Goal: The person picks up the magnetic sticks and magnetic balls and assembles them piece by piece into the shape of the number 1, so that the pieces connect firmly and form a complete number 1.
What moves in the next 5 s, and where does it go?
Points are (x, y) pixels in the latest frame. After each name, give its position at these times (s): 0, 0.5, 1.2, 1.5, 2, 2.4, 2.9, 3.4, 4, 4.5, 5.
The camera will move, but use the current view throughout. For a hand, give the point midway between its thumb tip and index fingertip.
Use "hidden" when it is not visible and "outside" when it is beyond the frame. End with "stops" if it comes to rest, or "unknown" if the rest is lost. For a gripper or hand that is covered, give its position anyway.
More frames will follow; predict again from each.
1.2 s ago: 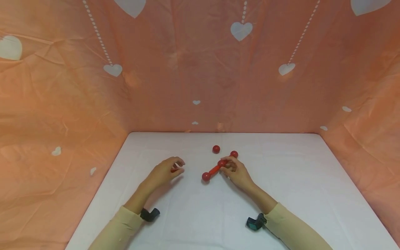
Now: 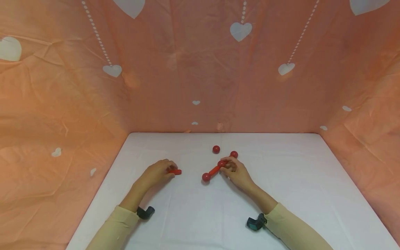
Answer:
red magnetic stick: (175, 172) (175, 172) (177, 173) (180, 174) (187, 177) (191, 179) (194, 183) (197, 185) (198, 185) (199, 185) (200, 188)
left hand: (173, 173) (173, 174) (174, 175) (178, 177) (185, 180) (189, 183) (193, 187) (194, 189) (195, 189) (196, 188) (196, 186)

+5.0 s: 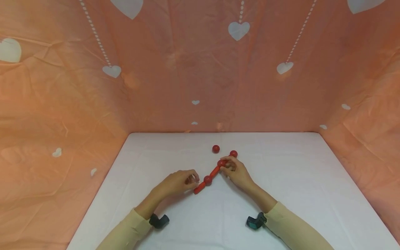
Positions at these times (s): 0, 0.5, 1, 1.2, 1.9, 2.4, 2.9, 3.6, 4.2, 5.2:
red magnetic ball: (216, 149) (216, 149) (216, 149) (216, 149) (216, 149) (216, 149) (216, 148) (214, 150) (208, 152) (200, 157)
left hand: (196, 185) (198, 175) (200, 165) (202, 161) (208, 152) (211, 150) (214, 150) (212, 151) (207, 152) (198, 158)

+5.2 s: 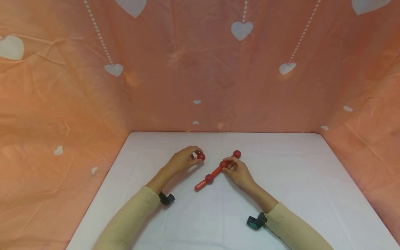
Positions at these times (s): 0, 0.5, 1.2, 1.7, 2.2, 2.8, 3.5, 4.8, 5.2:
red magnetic ball: (201, 157) (194, 162) (188, 170) (186, 177) (186, 182) (188, 186) (187, 188) (191, 191) (191, 191)
left hand: (200, 158) (192, 164) (186, 172) (184, 178) (184, 184) (185, 188) (184, 190) (187, 193) (187, 192)
right hand: (221, 165) (221, 165) (220, 165) (212, 170) (202, 179) (199, 182) (200, 183) (200, 182) (201, 180)

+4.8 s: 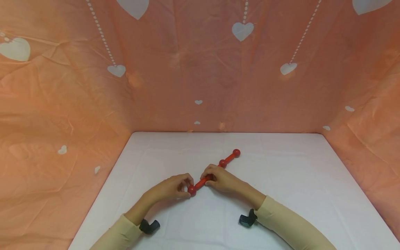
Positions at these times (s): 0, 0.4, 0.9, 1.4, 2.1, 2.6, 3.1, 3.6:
red magnetic stick: (201, 183) (201, 183) (200, 183) (201, 184) (201, 184) (205, 184) (211, 184) (216, 184)
red magnetic ball: (192, 190) (192, 190) (191, 189) (192, 190) (193, 191) (199, 193) (207, 193) (213, 195)
left hand: (189, 192) (189, 192) (189, 192) (189, 192) (189, 193) (195, 194) (203, 195) (210, 197)
right hand: (201, 182) (202, 180) (208, 176) (209, 177) (208, 177) (209, 177) (214, 175) (216, 175)

